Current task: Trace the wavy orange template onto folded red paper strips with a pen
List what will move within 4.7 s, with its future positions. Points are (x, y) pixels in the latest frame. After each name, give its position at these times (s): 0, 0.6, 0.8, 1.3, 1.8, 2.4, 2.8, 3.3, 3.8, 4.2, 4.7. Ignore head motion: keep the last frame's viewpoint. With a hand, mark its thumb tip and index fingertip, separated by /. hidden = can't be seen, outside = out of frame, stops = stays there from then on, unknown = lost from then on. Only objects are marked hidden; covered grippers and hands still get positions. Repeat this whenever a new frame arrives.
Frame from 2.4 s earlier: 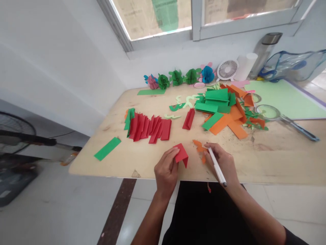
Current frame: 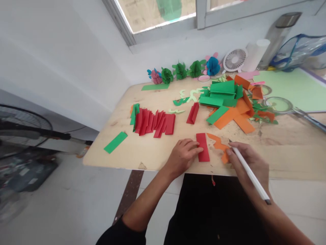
wavy orange paper template: (220, 146) (208, 144) (204, 144) stops
white pen: (250, 173) (227, 164) (220, 163) (219, 164) (221, 166) (218, 165) (224, 167) (223, 168) (223, 167) (222, 168) (220, 168)
left hand: (197, 152)/(203, 151) (203, 156)/(205, 155) (202, 156)/(204, 153) stops
right hand: (227, 150)/(229, 147) (213, 147)/(213, 144) (209, 147)/(209, 144) (211, 147)/(208, 145) (210, 149)/(208, 146) (212, 149)/(206, 145) (214, 151)/(212, 148) (215, 155)/(209, 149) (215, 155)/(209, 148) (213, 155)/(209, 149) (211, 155)/(207, 149)

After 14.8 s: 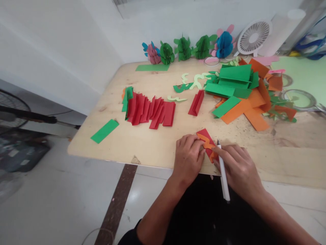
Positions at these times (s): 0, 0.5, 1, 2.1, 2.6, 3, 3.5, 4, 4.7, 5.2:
left hand: (203, 149)/(205, 146) (203, 148)/(205, 146) (203, 149)/(205, 146) (204, 148)/(205, 146) (204, 149)/(205, 146) (204, 148)/(205, 146) (204, 148)/(205, 146) (204, 148)/(205, 145) (204, 151)/(207, 147) (208, 156)/(209, 148)

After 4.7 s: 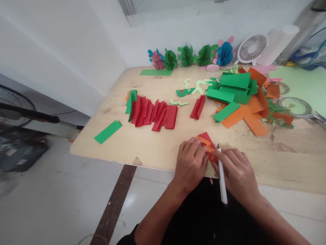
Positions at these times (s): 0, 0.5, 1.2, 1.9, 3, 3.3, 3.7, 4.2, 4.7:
white pen: (222, 176) (222, 176) (222, 175) (224, 175) (223, 135) (222, 135) (221, 135) (225, 139) (228, 143)
right hand: (216, 160)/(213, 155) (216, 160)/(212, 154) (215, 160)/(212, 154) (216, 160)/(213, 153) (201, 133)/(203, 135) (201, 134)/(202, 135) (201, 134)/(202, 136) (204, 136)/(205, 138) (207, 138)/(208, 140)

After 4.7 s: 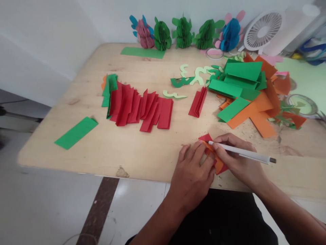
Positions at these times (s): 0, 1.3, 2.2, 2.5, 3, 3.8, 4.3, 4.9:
white pen: (241, 152) (251, 165) (252, 169) (253, 165) (258, 169) (255, 165) (261, 173) (279, 184)
right hand: (214, 144)/(213, 145) (224, 153)/(224, 155) (225, 158)/(224, 159) (225, 156)/(224, 158) (229, 159)/(228, 161) (228, 157)/(227, 159) (232, 161)/(231, 162) (240, 168)/(239, 169)

